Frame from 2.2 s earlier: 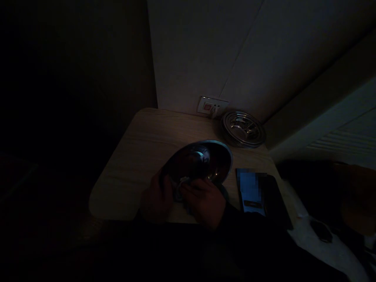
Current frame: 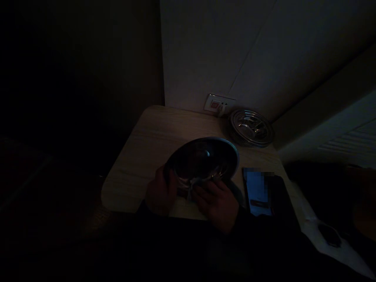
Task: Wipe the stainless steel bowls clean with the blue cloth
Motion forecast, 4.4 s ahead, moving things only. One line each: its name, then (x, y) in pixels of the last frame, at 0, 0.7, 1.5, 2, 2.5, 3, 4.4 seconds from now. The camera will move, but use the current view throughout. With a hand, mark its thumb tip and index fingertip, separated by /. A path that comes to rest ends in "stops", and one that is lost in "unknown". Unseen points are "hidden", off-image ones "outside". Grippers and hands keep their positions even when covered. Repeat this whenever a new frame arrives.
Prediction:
blue cloth: (210, 183) (211, 184) (194, 178) (192, 178) (207, 177) (213, 180) (212, 181)
right hand: (195, 196)/(190, 192) (202, 196)/(195, 190) (188, 190)/(182, 183) (190, 190)/(184, 185) (197, 191)/(190, 185) (202, 196)/(193, 189) (202, 194)/(194, 186)

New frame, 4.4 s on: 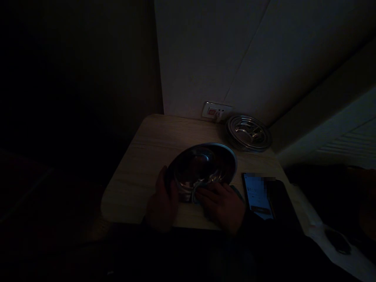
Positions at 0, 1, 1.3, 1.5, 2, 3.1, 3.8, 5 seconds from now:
large stainless steel bowl: (201, 171) (199, 169) (200, 166) (199, 169) (199, 167) (196, 161) (196, 163) (203, 162)
blue cloth: (213, 187) (211, 176) (192, 182) (205, 180) (202, 180) (210, 185) (200, 181) (193, 179)
left hand: (172, 182)/(162, 170) (171, 181)/(168, 173) (174, 181)/(173, 170) (171, 181)/(169, 173) (170, 180)/(169, 172) (169, 179)/(163, 166) (169, 180)/(165, 170) (176, 177)/(170, 170)
right hand: (204, 201)/(196, 193) (205, 189)/(198, 184) (187, 195)/(178, 188) (200, 193)/(193, 188) (196, 194)/(188, 189) (214, 188)/(208, 175) (196, 192)/(189, 185) (193, 188)/(186, 182)

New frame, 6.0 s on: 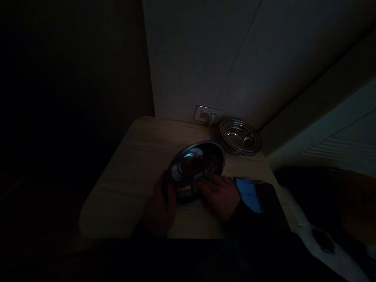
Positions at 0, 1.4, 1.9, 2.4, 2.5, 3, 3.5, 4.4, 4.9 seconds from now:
blue cloth: (206, 179) (199, 189) (206, 187) (200, 192) (206, 188) (202, 185) (204, 186) (191, 184) (188, 187)
left hand: (167, 184)/(163, 176) (167, 183)/(161, 174) (173, 182)/(165, 170) (168, 183)/(152, 171) (167, 184)/(155, 172) (165, 186)/(161, 177) (166, 187)/(163, 177) (167, 184)/(163, 175) (165, 185)/(160, 175)
right hand: (197, 191)/(190, 187) (192, 201)/(183, 193) (201, 200)/(192, 193) (194, 204)/(187, 195) (202, 201)/(194, 193) (193, 198)/(186, 192) (192, 199)/(185, 194) (185, 198)/(179, 194) (182, 202)/(175, 192)

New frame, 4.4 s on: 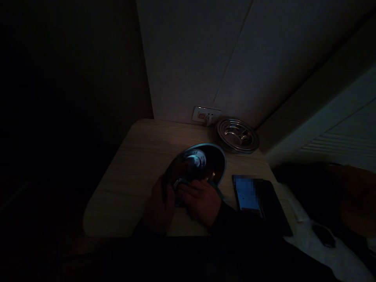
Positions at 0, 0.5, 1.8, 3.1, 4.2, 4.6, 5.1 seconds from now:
blue cloth: (191, 183) (188, 186) (206, 185) (198, 192) (201, 188) (207, 188) (192, 181)
right hand: (185, 197)/(179, 193) (182, 200)/(175, 191) (191, 197)/(185, 193) (180, 206)/(174, 196) (190, 202)/(183, 192) (197, 201)/(190, 189) (182, 195)/(174, 187)

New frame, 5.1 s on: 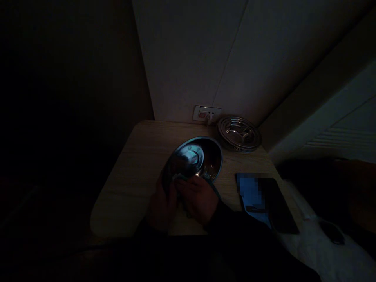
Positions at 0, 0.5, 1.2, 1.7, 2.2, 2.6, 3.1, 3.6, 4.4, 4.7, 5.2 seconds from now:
large stainless steel bowl: (193, 164) (196, 165) (196, 167) (200, 168) (200, 170) (202, 171) (205, 170) (202, 170) (201, 169) (200, 170) (198, 168)
blue cloth: (194, 180) (197, 180) (192, 185) (198, 182) (209, 179) (207, 183) (212, 181) (208, 185) (218, 188) (214, 188) (214, 186)
left hand: (172, 183)/(166, 173) (172, 184)/(167, 171) (174, 184)/(169, 171) (175, 184)/(170, 171) (176, 184)/(171, 173) (177, 184)/(173, 172) (179, 183)/(176, 170) (177, 183)/(173, 170) (176, 182)/(170, 171) stops
right hand: (184, 195)/(176, 187) (192, 194)/(185, 189) (192, 195)/(184, 190) (195, 194)/(187, 189) (200, 194)/(193, 190) (201, 199)/(193, 195) (205, 195)/(197, 191) (202, 201)/(193, 194) (200, 201)/(195, 197) (206, 201)/(199, 197) (205, 198)/(198, 194)

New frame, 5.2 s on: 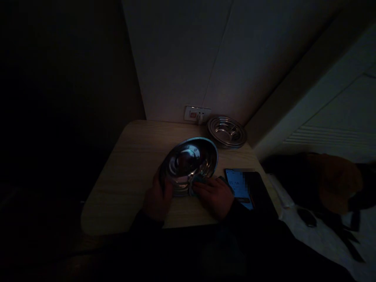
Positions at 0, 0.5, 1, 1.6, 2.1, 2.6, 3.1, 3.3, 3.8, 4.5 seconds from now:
blue cloth: (204, 181) (202, 185) (204, 187) (203, 186) (203, 181) (204, 178) (193, 181) (200, 178) (205, 179) (192, 181)
right hand: (195, 192)/(189, 189) (195, 197)/(187, 190) (200, 198)/(191, 190) (194, 198)/(186, 191) (192, 193)/(184, 189) (188, 191)/(181, 187) (183, 193)/(176, 189) (191, 190)/(184, 188) (190, 193)/(183, 189) (182, 196)/(174, 188)

